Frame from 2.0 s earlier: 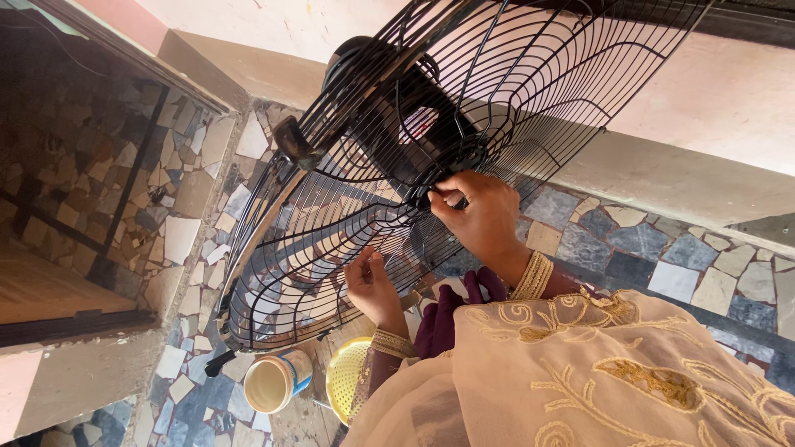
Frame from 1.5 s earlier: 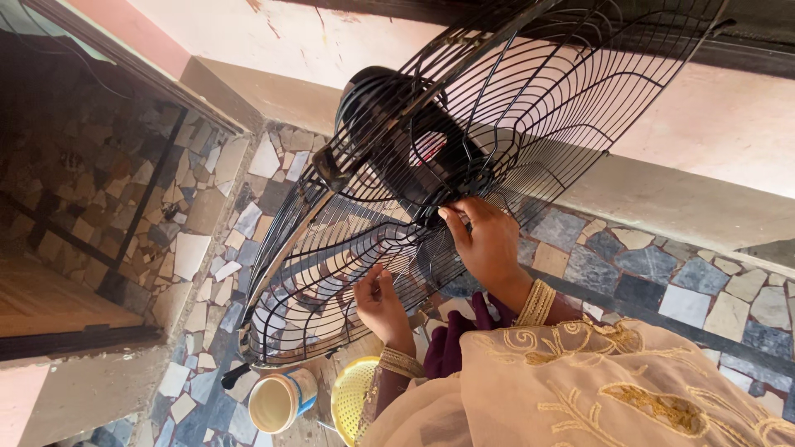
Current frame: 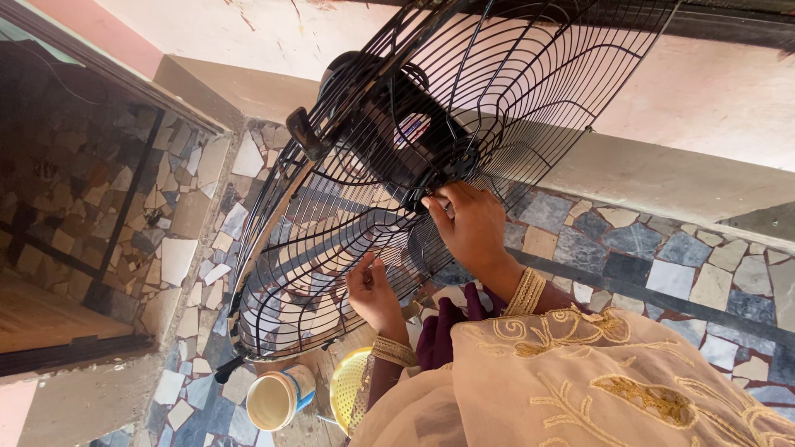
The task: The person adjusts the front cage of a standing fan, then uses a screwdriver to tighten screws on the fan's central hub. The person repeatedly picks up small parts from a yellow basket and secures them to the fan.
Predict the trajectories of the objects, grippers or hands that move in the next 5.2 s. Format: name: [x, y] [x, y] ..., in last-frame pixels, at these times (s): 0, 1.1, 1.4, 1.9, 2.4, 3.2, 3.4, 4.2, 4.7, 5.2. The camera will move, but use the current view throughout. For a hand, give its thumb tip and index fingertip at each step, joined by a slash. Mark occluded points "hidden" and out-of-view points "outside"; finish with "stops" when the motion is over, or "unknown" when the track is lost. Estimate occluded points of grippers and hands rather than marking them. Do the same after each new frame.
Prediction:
right hand: [424, 200]/[436, 202] [430, 197]/[439, 195] [429, 200]/[444, 194] [427, 199]/[440, 195] [432, 193]/[443, 190] [430, 196]/[438, 195] [430, 197]/[442, 193] [428, 197]/[440, 194] [441, 180]/[428, 198] [437, 187]/[434, 192]

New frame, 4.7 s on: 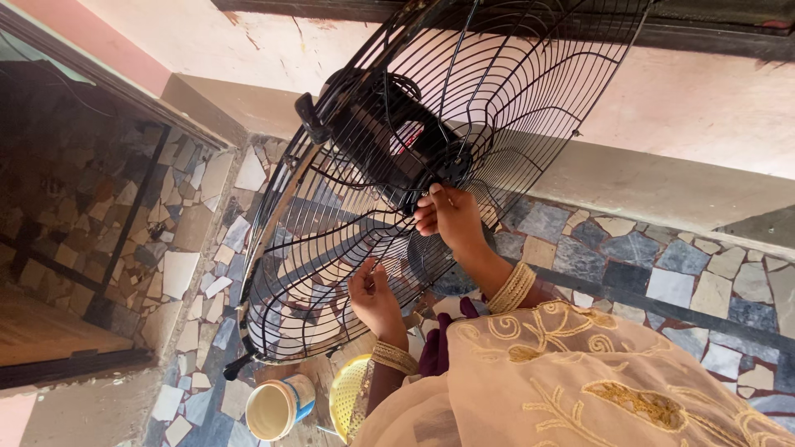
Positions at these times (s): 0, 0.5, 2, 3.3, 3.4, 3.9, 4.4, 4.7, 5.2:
black-handled screwdriver: hidden hidden hidden hidden [345, 438] [345, 438] [345, 438] [350, 438] outside
left hand: [380, 270]/[373, 263] [383, 269]/[377, 261] [385, 264]/[379, 259] [409, 281]/[391, 278] [420, 297]/[404, 292] [443, 392]/[442, 390] outside [391, 440]/outside outside
right hand: [433, 186]/[421, 204] [430, 193]/[427, 198] [427, 191]/[437, 192] [477, 246]/[479, 247] [478, 267]/[476, 264] [444, 381]/[443, 383] outside [438, 446]/[441, 442] outside

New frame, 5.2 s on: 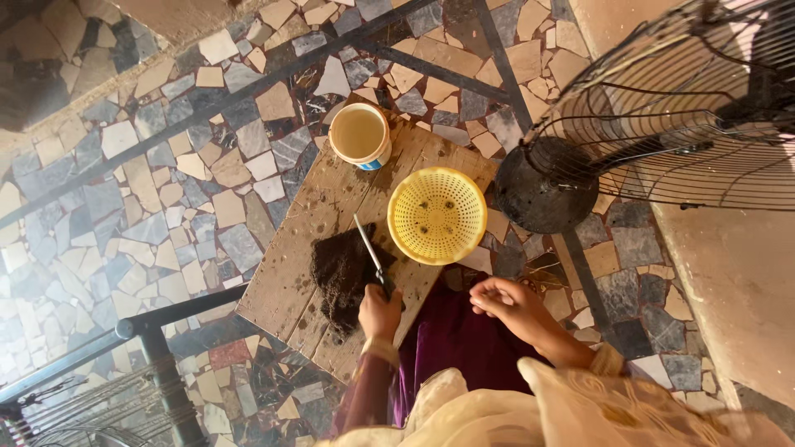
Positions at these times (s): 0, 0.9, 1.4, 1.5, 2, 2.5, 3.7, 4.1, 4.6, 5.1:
black wire fan cage: [689, 112] [689, 112] [689, 74] [691, 79] [677, 90] [672, 94] [665, 91] [691, 88] [680, 93] [669, 88]
black-handled screwdriver: [374, 257] [774, 199] [756, 202] [752, 204] [742, 202] [743, 201] [733, 203] [716, 197] [709, 206] [706, 199]
left hand: [399, 289]/[385, 293] [700, 252]/[704, 229] [678, 121]/[659, 78] [678, 118]/[668, 75] [682, 115]/[685, 67] [670, 106]/[678, 54] [654, 97]/[638, 48] [695, 83]/[715, 1] [708, 74]/outside [702, 79]/[725, 5]
right hand: [478, 295]/[474, 295] [740, 248]/[755, 226] [736, 247]/[738, 226] [728, 248]/[732, 227] [717, 240]/[724, 218] [716, 241]/[725, 231] [707, 237]/[718, 229] [689, 238]/[699, 229] [686, 242]/[695, 234] [685, 235]/[690, 227]

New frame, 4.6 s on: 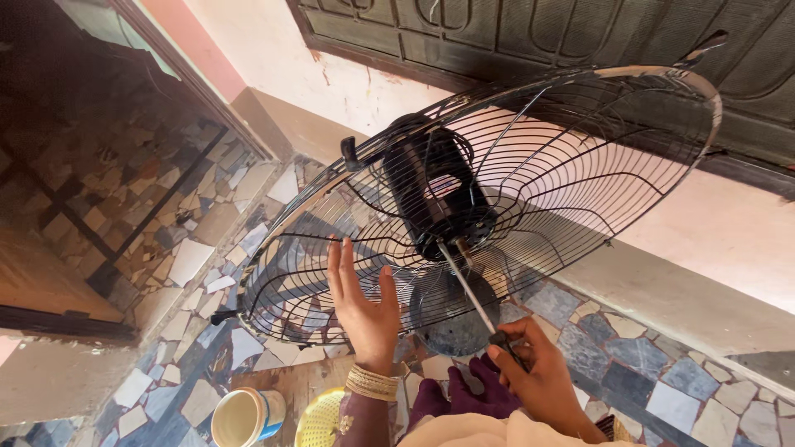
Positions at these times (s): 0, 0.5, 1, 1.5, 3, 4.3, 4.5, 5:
black-handled screwdriver: [484, 314] [479, 311] [473, 314] [472, 314] [471, 314] [467, 316] [467, 317] [473, 315]
left hand: [386, 266]/[349, 237] [388, 267]/[355, 241] [387, 267]/[357, 243] [387, 265]/[357, 242] [383, 273]/[359, 253] [379, 276]/[364, 264] stops
right hand: [492, 348]/[501, 334] [486, 344]/[493, 331] [482, 347]/[487, 334] [479, 347]/[483, 334] [477, 331]/[472, 340] [476, 348]/[470, 331] [473, 348]/[468, 328] [482, 345]/[483, 319]

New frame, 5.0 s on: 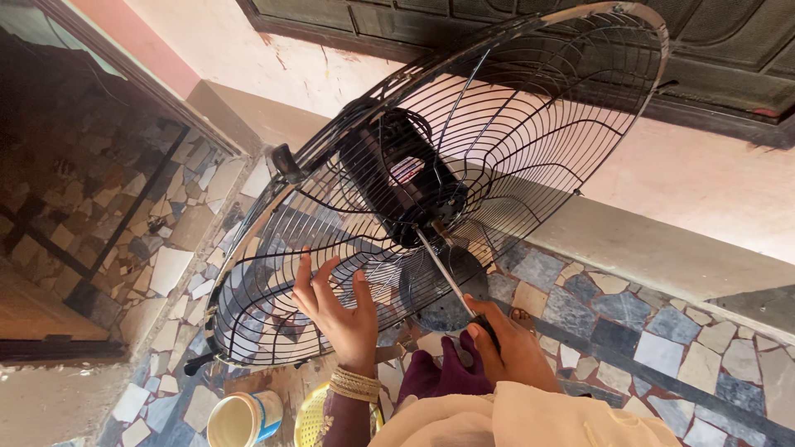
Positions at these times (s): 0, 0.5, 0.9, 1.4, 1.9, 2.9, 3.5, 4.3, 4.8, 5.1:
black wire fan cage: [430, 205] [429, 210] [431, 206] [430, 207] [426, 210] [421, 212] [418, 208] [420, 207] [417, 211] [412, 210]
black-handled screwdriver: [461, 297] [463, 304] [460, 305] [458, 305] [448, 307] [489, 276] [491, 273] [498, 276] [489, 277] [477, 282]
left hand: [357, 272]/[337, 260] [358, 274]/[337, 262] [358, 274]/[338, 262] [356, 275]/[337, 265] [353, 275]/[338, 273] [350, 278]/[328, 264] [347, 276]/[323, 263] stops
right hand: [472, 326]/[471, 299] [478, 335]/[474, 312] [477, 336]/[474, 313] [467, 335]/[465, 310] [462, 329]/[449, 314] [495, 309]/[497, 281] [501, 307]/[501, 280] [507, 305]/[506, 279] [500, 309]/[498, 283] [486, 315]/[479, 289]

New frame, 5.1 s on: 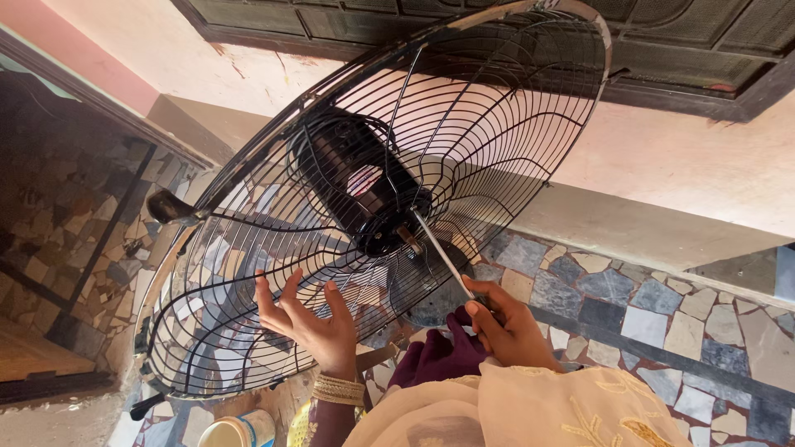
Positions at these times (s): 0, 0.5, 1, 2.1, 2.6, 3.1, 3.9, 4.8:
left hand: [325, 282]/[300, 274] [320, 284]/[295, 276] [320, 289]/[289, 280] [321, 286]/[289, 276] [316, 280]/[286, 272] [314, 280]/[283, 272] [304, 286]/[276, 282] [313, 294]/[284, 293]
right hand: [469, 308]/[462, 283] [475, 292]/[457, 277] [465, 307]/[466, 275] [469, 296]/[469, 271] [467, 299]/[467, 271] [464, 307]/[459, 282] [470, 306]/[465, 264] [477, 308]/[472, 271]

